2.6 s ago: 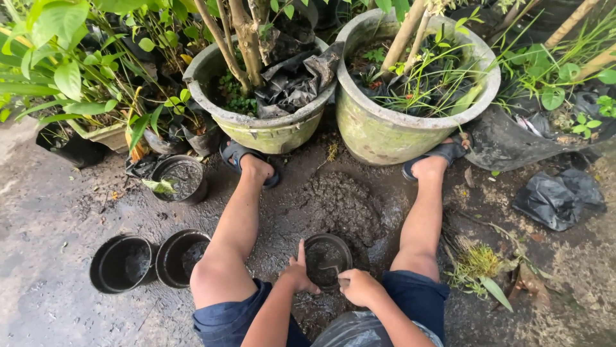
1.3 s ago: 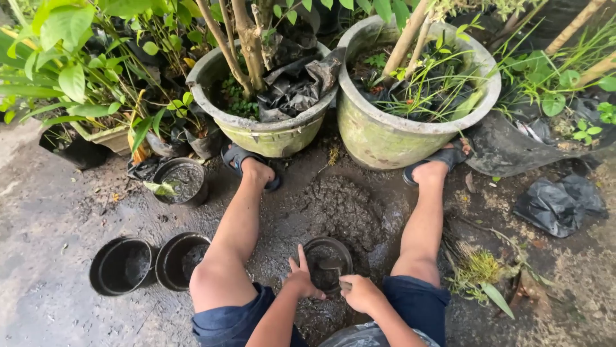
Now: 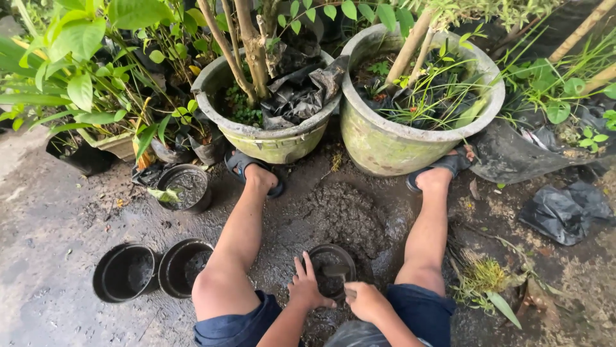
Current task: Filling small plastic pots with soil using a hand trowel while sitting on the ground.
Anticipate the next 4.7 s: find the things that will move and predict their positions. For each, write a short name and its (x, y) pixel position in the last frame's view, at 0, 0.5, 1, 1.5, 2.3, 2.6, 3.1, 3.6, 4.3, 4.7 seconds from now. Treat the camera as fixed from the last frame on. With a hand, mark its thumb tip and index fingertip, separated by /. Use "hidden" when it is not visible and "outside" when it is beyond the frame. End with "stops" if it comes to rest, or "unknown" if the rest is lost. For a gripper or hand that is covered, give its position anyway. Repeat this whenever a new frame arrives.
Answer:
left hand: (333, 307)/(303, 253) (329, 307)/(305, 251) (330, 306)/(306, 249) (328, 308)/(309, 249) (330, 307)/(310, 249) (332, 305)/(309, 248) (327, 307)/(309, 250) (335, 302)/(304, 253) (324, 299)/(296, 253) (327, 305)/(299, 255)

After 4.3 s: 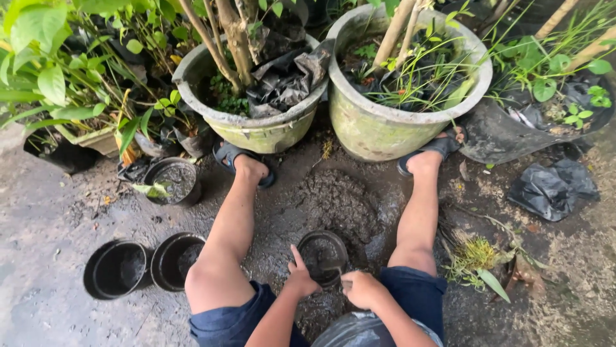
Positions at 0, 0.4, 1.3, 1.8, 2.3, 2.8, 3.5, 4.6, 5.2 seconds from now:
small black plastic pot: (321, 257) (321, 259) (322, 256) (327, 259) (332, 257) (330, 270) (330, 275) (326, 275) (327, 271)
metal hand trowel: (338, 271) (334, 263) (342, 271) (364, 247) (371, 246) (387, 289) (377, 268) (339, 270) (337, 271)
left hand: (318, 289)/(289, 246) (322, 295)/(291, 247) (298, 266)/(293, 251) (314, 258)/(301, 244) (338, 248)/(325, 230) (332, 249)/(321, 234) (320, 266)/(319, 244) (299, 267)/(302, 259) (322, 297)/(295, 262)
right hand: (347, 289)/(344, 278) (344, 283)/(341, 271) (351, 297)/(357, 287) (367, 273)/(375, 265) (374, 264)/(383, 265) (406, 293)/(414, 293) (381, 277)/(389, 280) (368, 296)/(359, 285) (353, 296)/(345, 287)

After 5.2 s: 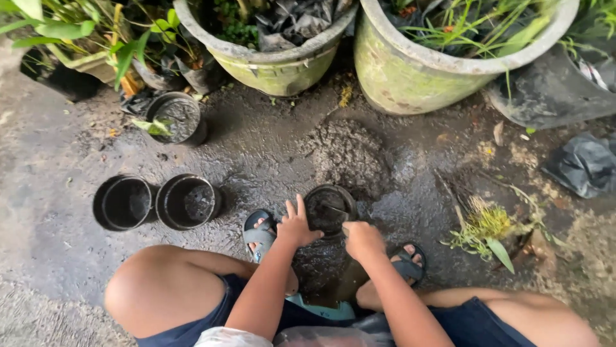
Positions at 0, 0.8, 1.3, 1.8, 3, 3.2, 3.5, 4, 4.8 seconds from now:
left hand: (321, 234)/(297, 198) (325, 245)/(301, 193) (325, 246)/(301, 195) (324, 247)/(300, 196) (319, 248)/(296, 199) (327, 243)/(296, 196) (323, 230)/(300, 190) (317, 227)/(300, 188) (314, 195)/(301, 194)
right hand: (352, 238)/(345, 228) (354, 244)/(344, 237) (355, 239)/(346, 233) (352, 247)/(345, 236) (356, 240)/(345, 235) (355, 242)/(348, 243) (361, 242)/(352, 240) (361, 247)/(353, 247) (361, 248)/(357, 245)

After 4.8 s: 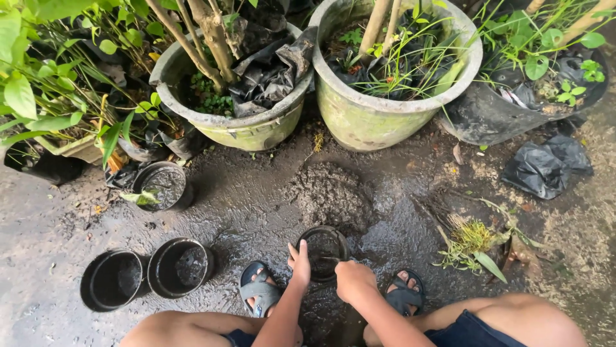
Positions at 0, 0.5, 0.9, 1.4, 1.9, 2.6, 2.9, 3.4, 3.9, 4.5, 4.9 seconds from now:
left hand: (301, 243)/(288, 244) (300, 242)/(285, 247) (307, 233)/(292, 229) (303, 238)/(287, 239) (307, 234)/(289, 227) (316, 238)/(302, 228) (311, 240)/(292, 231) (316, 243)/(301, 230) (308, 244)/(291, 242) (305, 244)/(292, 248) (302, 246)/(281, 246)
right hand: (352, 287)/(348, 285) (350, 282)/(341, 279) (353, 281)/(347, 283) (348, 275)/(345, 279) (349, 278)/(344, 277) (352, 281)/(345, 281) (355, 280)/(348, 280) (355, 281)/(348, 282) stops

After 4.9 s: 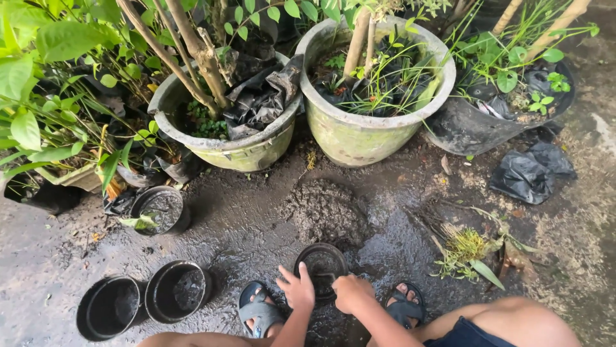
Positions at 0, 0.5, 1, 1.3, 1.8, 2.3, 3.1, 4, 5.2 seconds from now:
left hand: (300, 265)/(279, 267) (308, 263)/(289, 263) (299, 269)/(285, 274) (300, 263)/(287, 269) (297, 266)/(280, 275) (298, 255)/(284, 263) (304, 258)/(284, 258) (308, 254)/(289, 247) (304, 258)/(286, 253)

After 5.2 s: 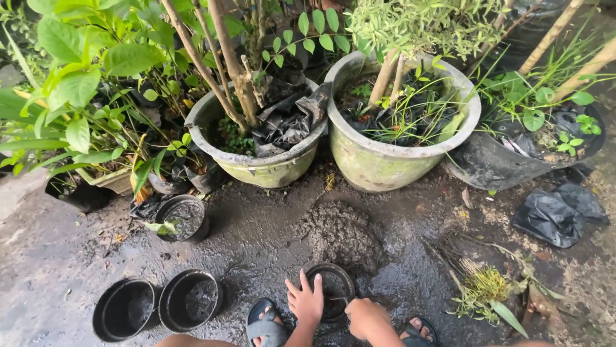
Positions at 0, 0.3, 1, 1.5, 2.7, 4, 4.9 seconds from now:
left hand: (318, 278)/(301, 272) (316, 283)/(296, 281) (315, 274)/(304, 269) (320, 282)/(305, 267) (294, 296)/(293, 296) (293, 292)/(298, 283) (302, 292)/(299, 289)
right hand: (363, 325)/(354, 326) (363, 325)/(354, 325) (353, 320)/(348, 322) (355, 322)/(349, 324) (352, 323)/(344, 329) (351, 321)/(339, 315) (350, 322)/(342, 323)

